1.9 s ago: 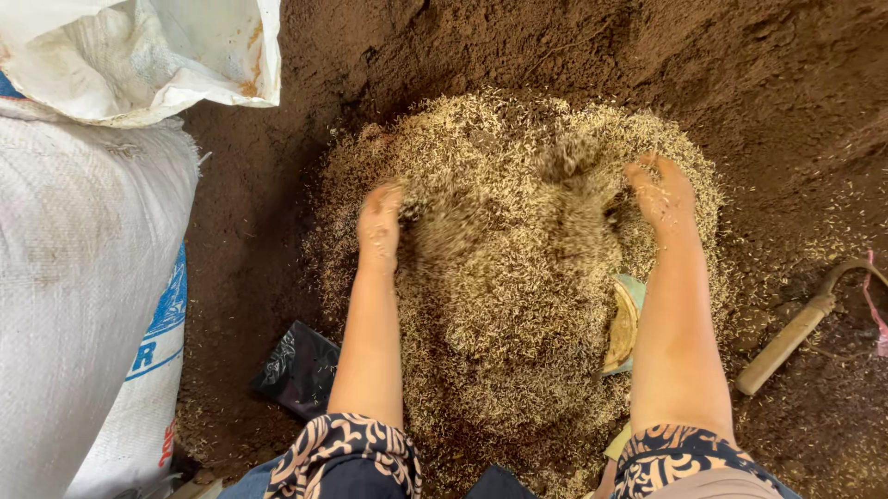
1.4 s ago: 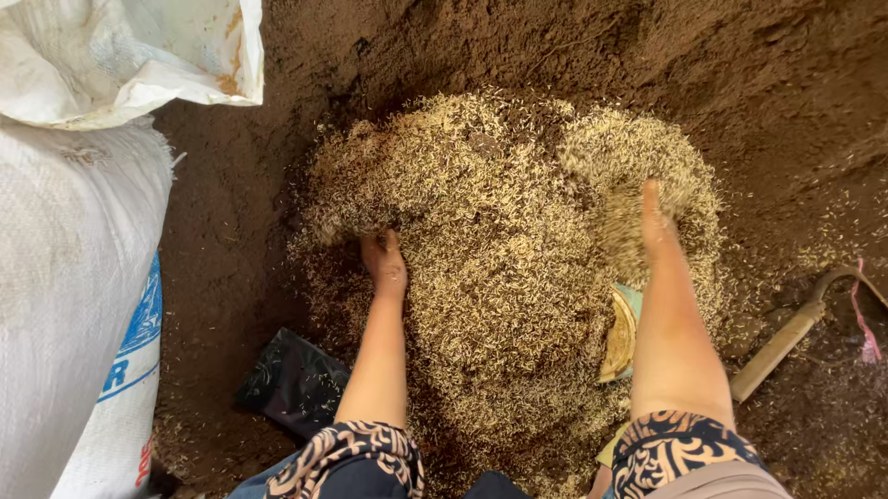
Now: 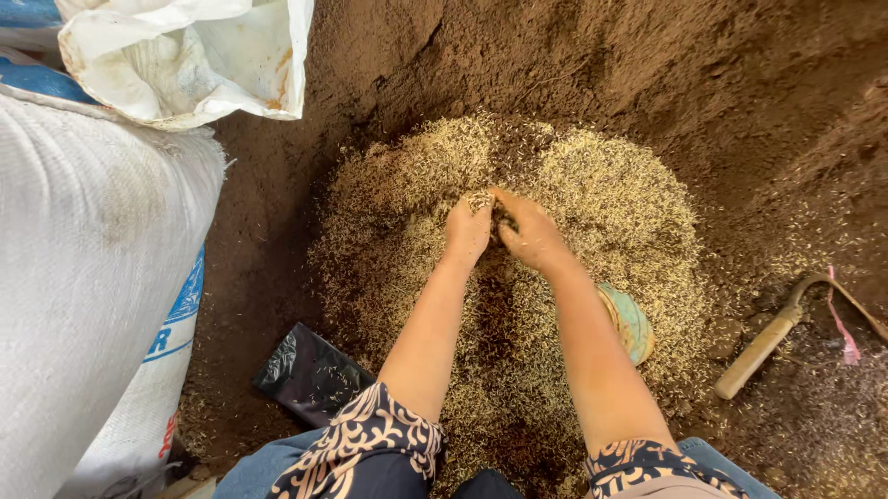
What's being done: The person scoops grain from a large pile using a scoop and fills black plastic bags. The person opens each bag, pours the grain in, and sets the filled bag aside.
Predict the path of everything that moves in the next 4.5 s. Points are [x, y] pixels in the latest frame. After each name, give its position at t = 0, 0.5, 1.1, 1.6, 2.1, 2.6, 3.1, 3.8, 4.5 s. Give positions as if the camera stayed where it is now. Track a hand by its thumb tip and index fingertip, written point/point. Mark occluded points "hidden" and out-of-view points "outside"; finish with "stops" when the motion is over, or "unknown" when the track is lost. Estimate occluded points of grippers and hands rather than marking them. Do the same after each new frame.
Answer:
left hand: [484, 208]/[482, 211] [544, 298]/[523, 253] [442, 273]/[416, 242] [425, 271]/[406, 278] [459, 221]/[463, 221] [387, 244]/[365, 249] [431, 237]/[428, 241] [448, 118]/[417, 108] [508, 216]/[500, 194]
right hand: [509, 230]/[496, 191] [578, 276]/[581, 256] [590, 296]/[595, 287] [581, 265]/[583, 274] [597, 201]/[605, 216] [599, 197]/[608, 222] [574, 199]/[576, 204] [534, 93]/[553, 88] [531, 215]/[547, 179]

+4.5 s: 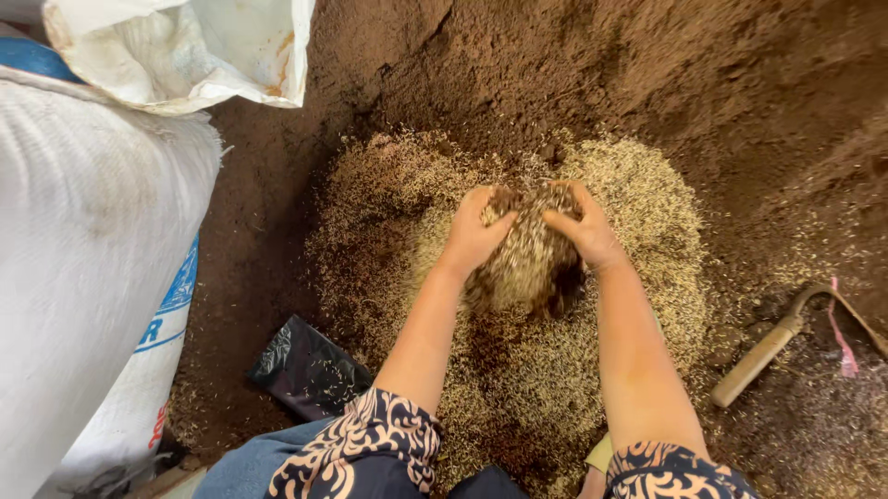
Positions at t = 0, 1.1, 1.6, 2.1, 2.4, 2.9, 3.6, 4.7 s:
left hand: [520, 213]/[512, 191] [484, 301]/[447, 266] [489, 184]/[454, 166] [483, 69]/[445, 41] [495, 111]/[483, 104] [516, 178]/[509, 171] [520, 282]/[505, 233] [413, 284]/[398, 273]
right hand: [542, 214]/[558, 178] [542, 304]/[558, 275] [579, 180]/[577, 178] [521, 71]/[541, 51] [522, 101]/[528, 112] [532, 186]/[575, 181] [540, 247]/[541, 233] [602, 294]/[615, 274]

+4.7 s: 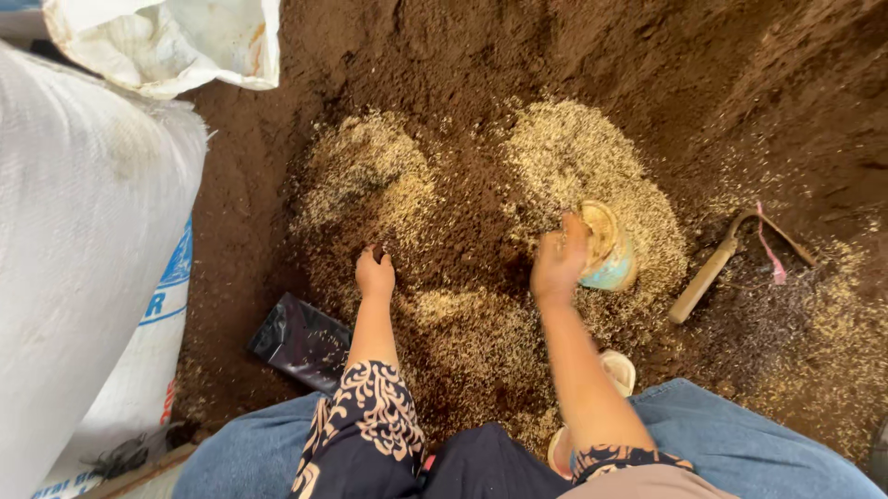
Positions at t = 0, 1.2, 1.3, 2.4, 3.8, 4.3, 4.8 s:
left hand: [386, 254]/[371, 247] [414, 254]/[391, 242] [399, 263]/[369, 260] [412, 301]/[390, 327] [441, 234]/[437, 238] [414, 307]/[385, 330] [424, 240]/[431, 247]
right hand: [551, 235]/[563, 218] [533, 246]/[543, 237] [555, 261]/[565, 258] [547, 301]/[562, 309] [557, 226]/[553, 243] [529, 296]/[555, 303] [545, 235]/[537, 243]

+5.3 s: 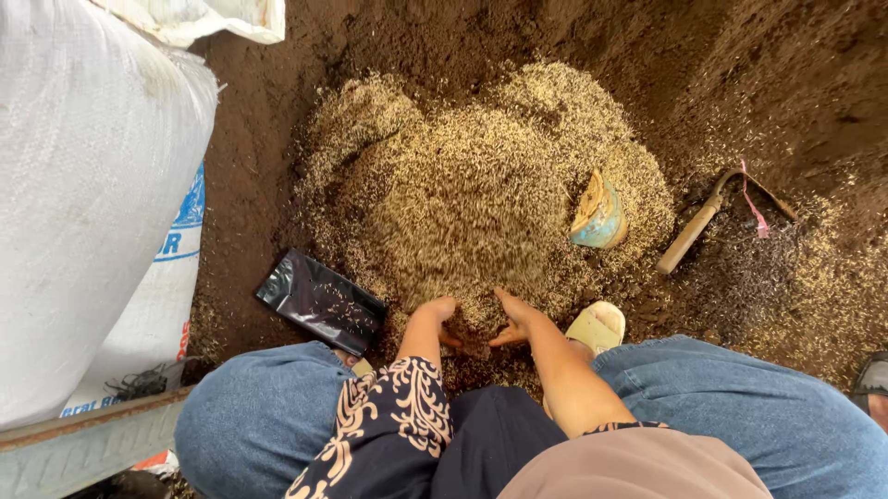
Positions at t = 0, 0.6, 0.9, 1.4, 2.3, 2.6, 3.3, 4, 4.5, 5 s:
left hand: [458, 305]/[457, 313] [452, 173]/[421, 162] [476, 175]/[456, 153] [470, 211]/[453, 201] [426, 48]/[387, 41] [443, 44]/[426, 50] [470, 162]/[455, 151] [406, 226]/[374, 233] [458, 185]/[431, 202] [430, 254]/[403, 280]
right hand: [497, 286]/[507, 299] [526, 170]/[538, 166] [503, 158]/[528, 148] [482, 196]/[508, 191] [463, 36]/[489, 25] [458, 32]/[473, 47] [495, 171]/[497, 158] [532, 222]/[559, 222] [516, 177]/[523, 197] [513, 252]/[542, 269]

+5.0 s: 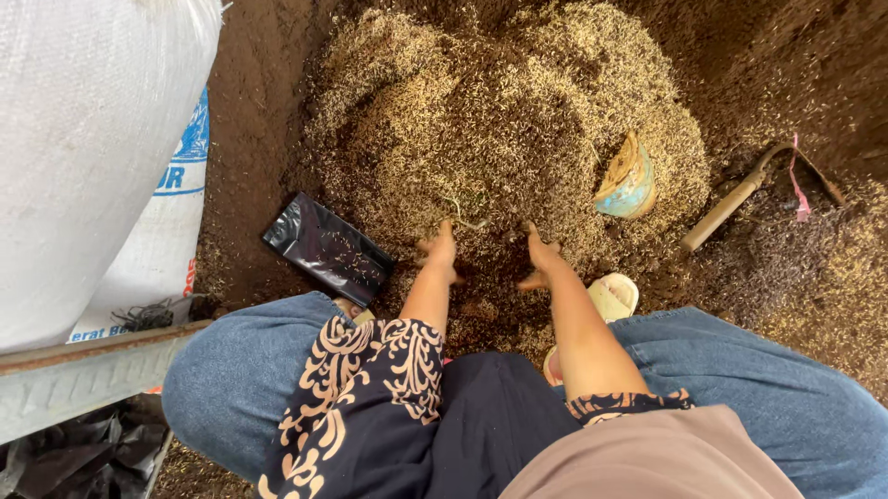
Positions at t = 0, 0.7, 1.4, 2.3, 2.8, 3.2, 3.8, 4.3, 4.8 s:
stack of black plastic bags: [326, 249] [326, 249] [326, 249] [367, 208] [368, 210] [374, 194] [399, 152] [425, 136] [424, 116]
left hand: [444, 218]/[414, 243] [485, 148]/[464, 145] [388, 219]/[368, 205] [352, 219]/[333, 216] [394, 224]/[363, 206] [357, 210]/[355, 206] [388, 151]/[393, 158] [411, 145]/[399, 122] [405, 138]/[410, 125]
right hand: [532, 223]/[560, 244] [534, 138]/[552, 127] [469, 323]/[456, 312] [395, 213]/[390, 196] [410, 218]/[406, 206] [364, 201]/[373, 198] [407, 144]/[408, 158] [425, 104]/[427, 104] [452, 92]/[456, 92]

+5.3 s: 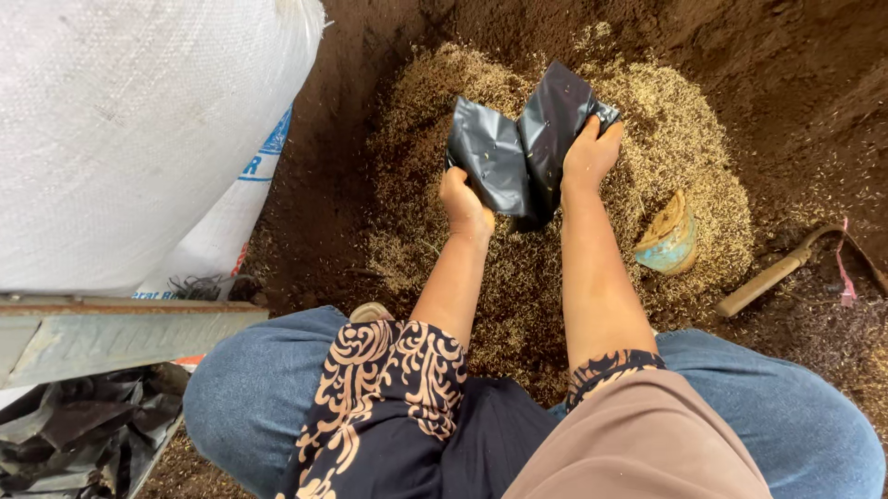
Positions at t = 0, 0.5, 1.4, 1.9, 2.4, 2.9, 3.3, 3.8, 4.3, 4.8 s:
stack of black plastic bags: [491, 162] [480, 166] [512, 174] [444, 166] [458, 170] [443, 188] [441, 195] [394, 204] [347, 252] [363, 253]
black plastic bag: [561, 128] [529, 132] [585, 132] [782, 196] [851, 394] stops
black plastic bag: hidden hidden hidden hidden hidden hidden [469, 168] [634, 148] [663, 141] [577, 184]
left hand: [460, 162]/[463, 155] [471, 151]/[493, 146] [495, 163]/[501, 158] [417, 151]/[437, 140] [431, 149]/[456, 147] [423, 160]/[436, 156] [420, 177]/[426, 170] [336, 205]/[346, 197] [392, 223]/[378, 214] [528, 188]/[534, 190]
right hand: [595, 115]/[599, 117] [498, 158]/[558, 133] [582, 111]/[586, 118] [817, 172]/[800, 183] [573, 160]/[575, 157] [457, 177]/[456, 177] [493, 168]/[484, 167] [715, 145]/[704, 112] [741, 134]/[727, 107] [657, 181]/[662, 178]

